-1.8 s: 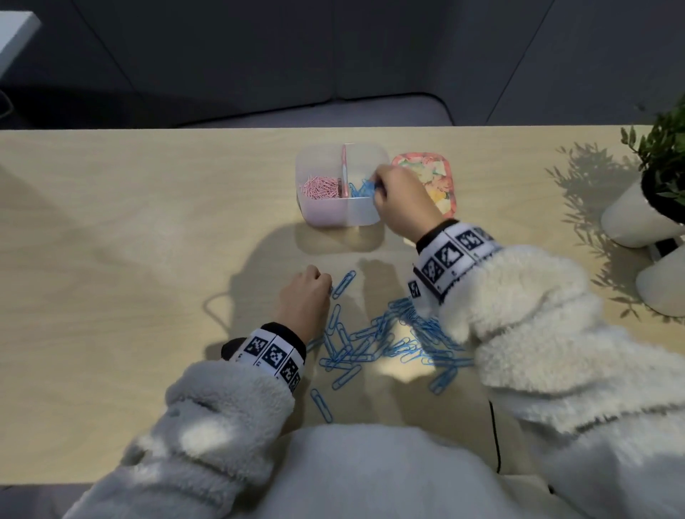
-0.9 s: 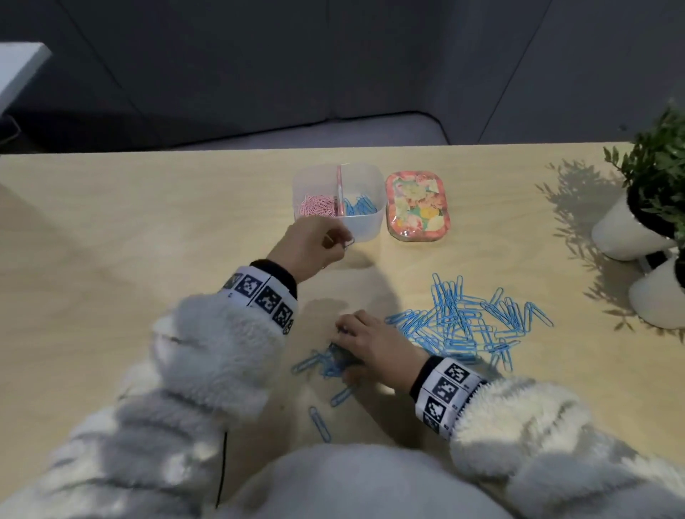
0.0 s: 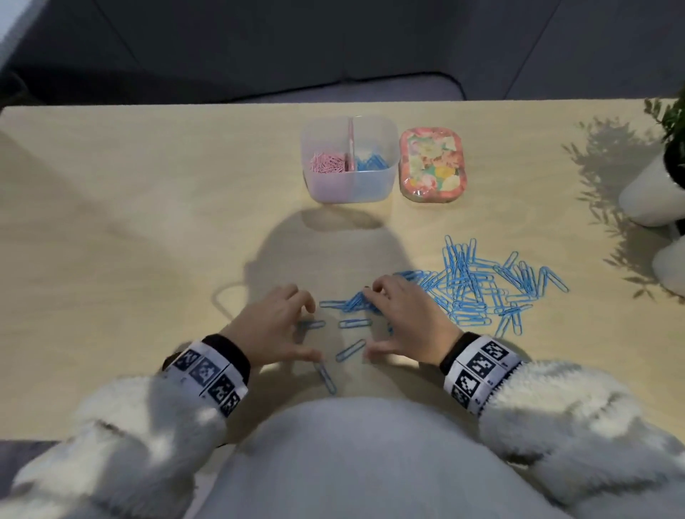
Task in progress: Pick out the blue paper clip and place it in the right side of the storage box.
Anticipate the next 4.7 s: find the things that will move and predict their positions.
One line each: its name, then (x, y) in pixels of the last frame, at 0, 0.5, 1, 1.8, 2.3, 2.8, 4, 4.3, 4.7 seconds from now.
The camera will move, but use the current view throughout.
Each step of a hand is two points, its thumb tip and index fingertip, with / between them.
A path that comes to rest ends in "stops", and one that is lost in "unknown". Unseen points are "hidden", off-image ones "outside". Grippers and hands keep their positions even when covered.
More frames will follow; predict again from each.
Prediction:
bunch of blue paper clips: hidden (355, 307) (348, 316) (353, 221) (374, 157) hidden hidden hidden hidden
bunch of blue paper clips: hidden (320, 310) (333, 309) (335, 244) (352, 139) hidden hidden hidden hidden
bunch of blue paper clips: hidden hidden hidden hidden hidden hidden (397, 288) (406, 274) (409, 180)
bunch of blue paper clips: hidden hidden hidden hidden hidden hidden (383, 285) (366, 282) (357, 279)
left hand: (328, 363)/(311, 316) (322, 329)/(311, 297) (325, 307)/(330, 296) (334, 256)/(330, 259) (354, 154)/(347, 159) (361, 181)/(363, 178) (378, 290)/(379, 285) (358, 285)/(363, 276) (352, 284)/(355, 274)
right hand: (362, 360)/(366, 300) (358, 329)/(358, 285) (359, 316)/(357, 313) (359, 222)/(358, 223) (386, 143)/(377, 143) (439, 214)/(425, 214) (405, 291)/(394, 283) (416, 280)/(409, 277) (400, 180)/(403, 173)

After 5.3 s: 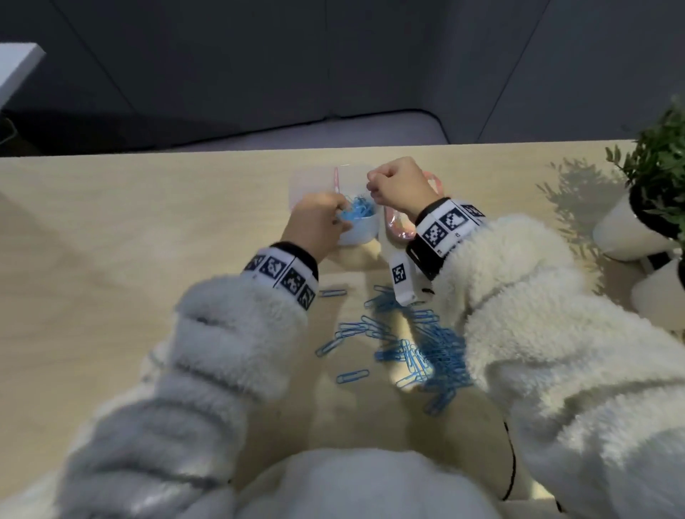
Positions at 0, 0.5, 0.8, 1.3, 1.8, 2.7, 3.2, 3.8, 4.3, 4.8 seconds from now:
bunch of blue paper clips: hidden hidden hidden (393, 302) (382, 318) (402, 227) (357, 204) hidden hidden hidden
left hand: (349, 221)/(347, 208) (372, 210)/(367, 208) (352, 319)/(332, 295) (378, 332)/(371, 279) (373, 317)/(378, 302) (344, 312)/(346, 308) (350, 300)/(354, 297) (364, 227)/(367, 228) (340, 341)/(332, 319) (333, 324)/(332, 319)
right hand: (376, 182)/(368, 195) (527, 292)/(518, 286) (517, 330)/(526, 319) (479, 307)/(485, 301) (395, 328)/(388, 313) (407, 226)/(410, 225) (374, 190)/(370, 180) (423, 261)/(414, 263) (352, 330)/(355, 301) (367, 317)/(357, 313)

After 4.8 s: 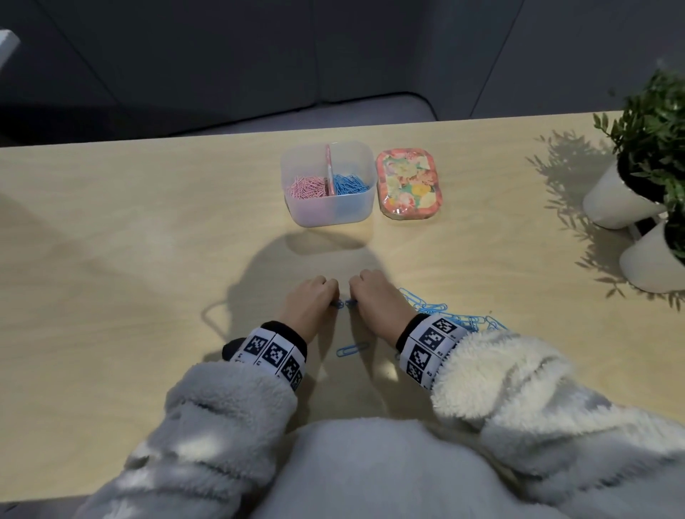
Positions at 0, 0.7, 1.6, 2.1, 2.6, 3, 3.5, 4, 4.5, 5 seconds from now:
bunch of blue paper clips: (351, 303) (356, 153) hidden hidden hidden hidden hidden hidden hidden hidden
bunch of blue paper clips: hidden (434, 333) (434, 333) (426, 329) (407, 311) (393, 307) (414, 223) (352, 181) hidden hidden
bunch of blue paper clips: hidden hidden hidden hidden hidden (373, 306) (361, 301) (352, 267) (357, 168) (354, 179)
left hand: (331, 301)/(330, 296) (330, 301)/(333, 295) (355, 174)/(366, 164) (368, 339)/(364, 327) (381, 350)/(390, 277) (365, 304)/(371, 293) (344, 301)/(352, 295) (346, 270)/(350, 260) (350, 172)/(349, 170) (372, 245)/(370, 242)
right hand: (365, 292)/(355, 290) (351, 152)/(354, 150) (481, 313)/(487, 293) (420, 376)/(439, 314) (405, 356)/(422, 309) (410, 320)/(395, 310) (397, 228)/(401, 214) (355, 163)/(358, 164) (467, 258)/(454, 260) (454, 373)/(484, 346)

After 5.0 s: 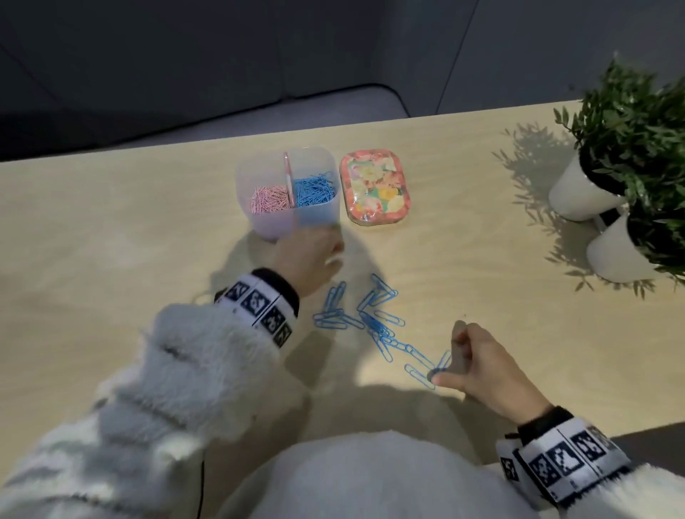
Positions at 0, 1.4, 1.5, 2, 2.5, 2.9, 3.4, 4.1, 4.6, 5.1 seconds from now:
bunch of blue paper clips: hidden (368, 316) (366, 314) (373, 281) (310, 190) hidden hidden hidden hidden hidden
bunch of blue paper clips: hidden (354, 315) (354, 313) (331, 303) (300, 224) (327, 189) hidden hidden hidden hidden
bunch of blue paper clips: hidden hidden hidden hidden (330, 310) (330, 310) (330, 310) (342, 316) (330, 308) (357, 350)
bunch of blue paper clips: hidden hidden hidden hidden (402, 339) (402, 339) (392, 327) (374, 341) (423, 313) (415, 347)
left hand: (339, 258)/(337, 255) (354, 317)/(354, 302) (351, 315)/(352, 302) (319, 300)/(318, 295) (287, 227)/(289, 225) (317, 186)/(315, 192) (327, 301)/(311, 283) (326, 311)/(327, 304) (326, 309)/(333, 313) (352, 353)/(353, 335)
right hand: (431, 384)/(459, 354) (375, 326)/(365, 304) (382, 342)/(375, 323) (374, 286)/(369, 284) (313, 179)/(320, 176) (365, 235)/(359, 243) (386, 339)/(391, 327) (387, 335)/(380, 334) (416, 296)/(415, 309) (397, 351)/(411, 352)

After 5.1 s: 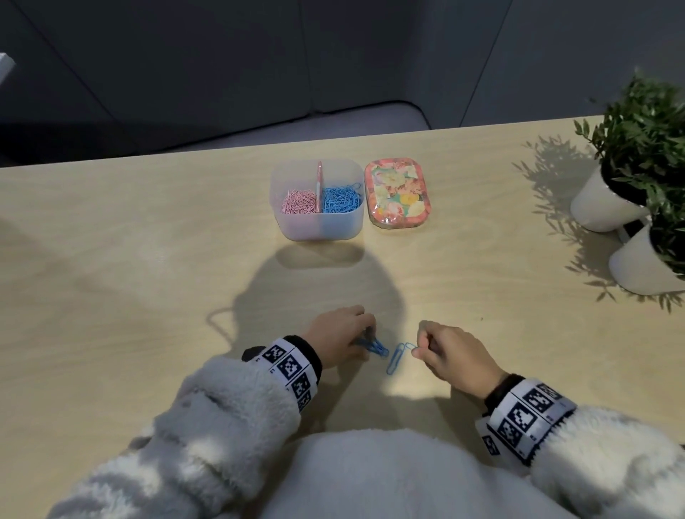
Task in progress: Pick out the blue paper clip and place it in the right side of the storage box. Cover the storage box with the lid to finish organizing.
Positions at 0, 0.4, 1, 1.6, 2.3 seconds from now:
floral pink lid: (397, 193) (397, 193) (397, 193) (397, 193) (414, 150)
bunch of blue paper clips: (374, 345) (376, 341) (350, 190) hidden hidden
left hand: (368, 348)/(370, 332) (347, 346)/(350, 343) (341, 184)/(333, 182) (271, 194)/(266, 180) (272, 199)/(283, 188)
right hand: (413, 349)/(426, 350) (400, 347)/(400, 343) (400, 252)/(406, 264) (384, 147)/(378, 152) (434, 149)/(450, 129)

